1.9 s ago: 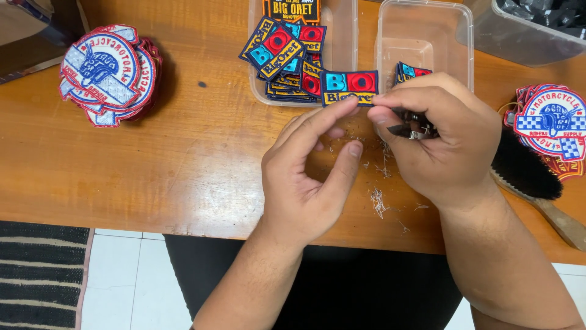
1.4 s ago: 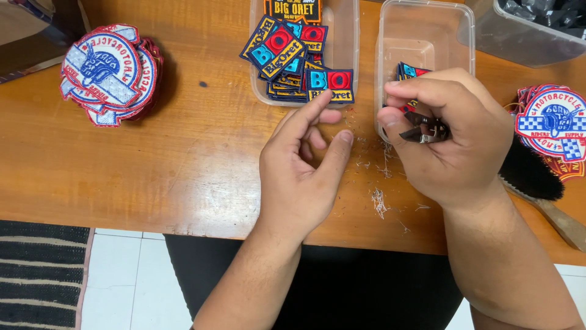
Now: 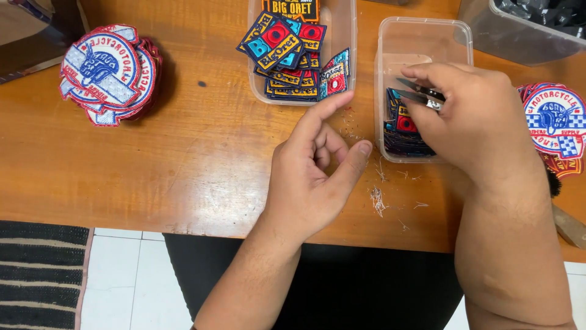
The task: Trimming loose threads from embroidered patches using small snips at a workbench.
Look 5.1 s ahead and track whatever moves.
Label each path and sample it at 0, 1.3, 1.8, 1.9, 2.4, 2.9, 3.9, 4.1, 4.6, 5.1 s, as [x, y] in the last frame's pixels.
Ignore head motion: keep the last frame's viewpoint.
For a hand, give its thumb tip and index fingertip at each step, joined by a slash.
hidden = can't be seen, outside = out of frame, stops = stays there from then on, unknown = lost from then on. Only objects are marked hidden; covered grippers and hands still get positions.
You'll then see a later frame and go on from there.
black thread snips: [425, 95] [423, 139] [427, 124] [424, 119] [411, 115] [396, 121] [388, 129] [386, 130] [381, 132] [378, 134]
rectangular Big Oret patch: [405, 117] [361, 138] [340, 128] [340, 128] [335, 142] [323, 150] [328, 158] stops
left hand: [366, 144]/[351, 95] [354, 139]/[347, 136] [336, 135]/[325, 118] [337, 135]/[326, 118] [334, 137]/[326, 117] [334, 140]/[337, 122] [343, 144]/[339, 116] [342, 145]/[341, 117] [341, 144]/[333, 130] [337, 145]/[323, 149]
right hand: [416, 99]/[407, 72] [395, 124]/[385, 106] [391, 119]/[392, 86] [400, 121]/[395, 82] [390, 121]/[385, 84] [367, 127]/[372, 97] [357, 139]/[363, 107] [354, 140]/[361, 108] [352, 142]/[356, 111] [346, 143]/[352, 112]

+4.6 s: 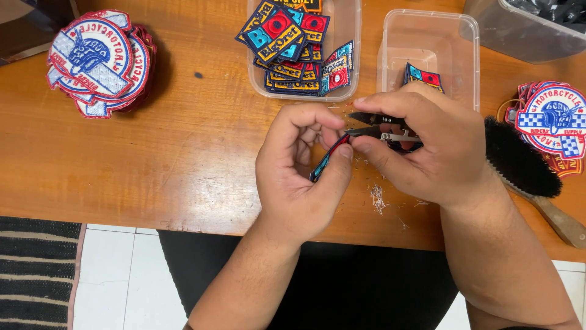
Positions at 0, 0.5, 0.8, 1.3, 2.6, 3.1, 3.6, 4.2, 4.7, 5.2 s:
black thread snips: [386, 129] [383, 131] [384, 130] [384, 128] [383, 128] [382, 128] [381, 128] [381, 128] [405, 124] [400, 123]
rectangular Big Oret patch: [330, 156] [329, 153] [329, 152] [326, 151] [328, 153] [326, 150] [326, 150] [326, 150] [323, 157] [327, 143]
left hand: [345, 142]/[338, 126] [341, 142]/[327, 146] [339, 140]/[324, 149] [336, 141]/[319, 155] [343, 140]/[324, 159] [341, 138]/[319, 152] [342, 137]/[320, 153] [341, 138]/[322, 153] [338, 142]/[320, 154] [348, 139]/[334, 131]
right hand: [356, 139]/[360, 107] [350, 140]/[356, 108] [352, 141]/[358, 109] [353, 138]/[358, 107] [352, 137]/[357, 108] [353, 138]/[356, 108] [352, 138]/[357, 108] [351, 139]/[355, 108] [376, 134]/[383, 100] [372, 129]/[377, 100]

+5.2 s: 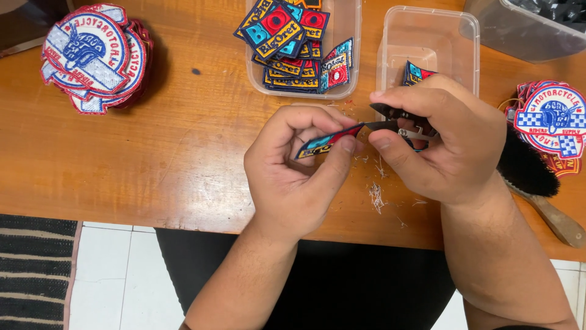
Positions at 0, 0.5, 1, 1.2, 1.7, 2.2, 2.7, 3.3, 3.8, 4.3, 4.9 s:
black thread snips: [403, 123] [407, 117] [395, 137] [399, 128] [396, 133] [395, 135] [391, 138] [382, 137] [382, 135] [395, 114] [389, 112]
rectangular Big Oret patch: [329, 142] [324, 121] [314, 121] [326, 135] [331, 152] [293, 151] [304, 145] [282, 140] [300, 131] [328, 110] [329, 107]
left hand: [350, 138]/[336, 131] [344, 134]/[314, 102] [338, 138]/[308, 91] [339, 133]/[335, 108] [342, 140]/[345, 130] [267, 149]/[330, 117] [284, 132]/[334, 73] [274, 131]/[297, 107] [296, 115]/[310, 99] [314, 110]/[325, 88] [314, 112]/[326, 86]
right hand: [374, 129]/[380, 99] [382, 125]/[379, 92] [369, 154]/[370, 120] [371, 140]/[373, 111] [370, 140]/[371, 117] [366, 145]/[370, 115] [358, 147]/[364, 116] [353, 146]/[360, 113] [349, 143]/[357, 113] [371, 115]/[383, 82] [366, 113]/[373, 85]

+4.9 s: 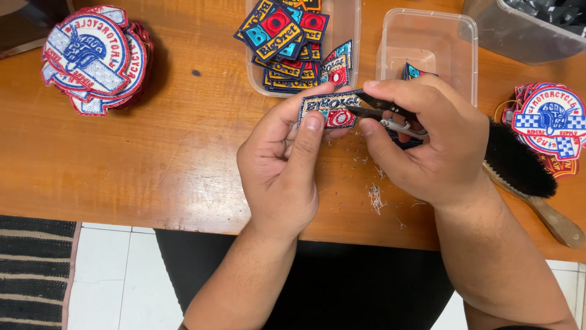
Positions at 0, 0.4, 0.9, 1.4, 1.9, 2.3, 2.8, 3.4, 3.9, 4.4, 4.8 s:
left hand: [315, 115]/[327, 89] [317, 117]/[330, 89] [316, 119]/[329, 88] [320, 121]/[331, 90] [317, 120]/[319, 81] [327, 121]/[329, 89] [321, 122]/[324, 88] [309, 117]/[311, 85] [315, 119]/[314, 86] [321, 121]/[323, 89] [321, 122]/[324, 89]
right hand: [366, 116]/[374, 87] [366, 116]/[371, 91] [365, 116]/[372, 92] [366, 116]/[376, 92] [365, 117]/[375, 92] [363, 118]/[373, 93] [363, 118]/[369, 92] [364, 124]/[385, 90] [367, 118]/[385, 104] stops

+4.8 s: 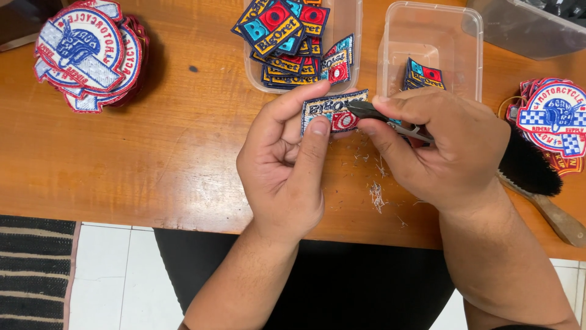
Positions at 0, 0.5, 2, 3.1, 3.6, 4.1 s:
left hand: [321, 120]/[324, 86] [320, 118]/[322, 85] [310, 116]/[311, 86] [307, 119]/[309, 87] stops
right hand: [365, 117]/[385, 103] [367, 117]/[384, 106] [374, 116]/[398, 102] [375, 118]/[394, 108] [377, 119]/[394, 107] [373, 122]/[391, 107]

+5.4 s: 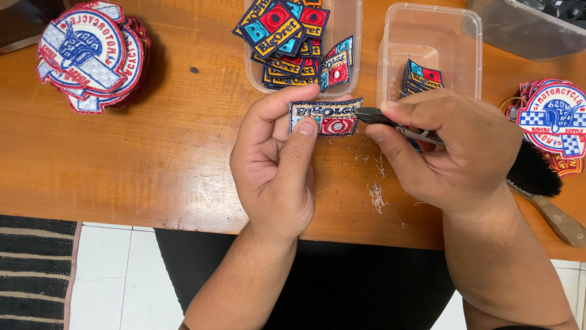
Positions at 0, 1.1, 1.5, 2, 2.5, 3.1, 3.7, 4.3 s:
left hand: [309, 120]/[311, 92] [308, 118]/[307, 91] [307, 118]/[310, 90] [300, 115]/[300, 88] [305, 116]/[305, 89] [304, 116]/[306, 89] [307, 116]/[306, 89] [332, 124]/[306, 92]
right hand: [373, 119]/[394, 107] [371, 119]/[388, 106] [375, 118]/[390, 107] [366, 123]/[387, 107] stops

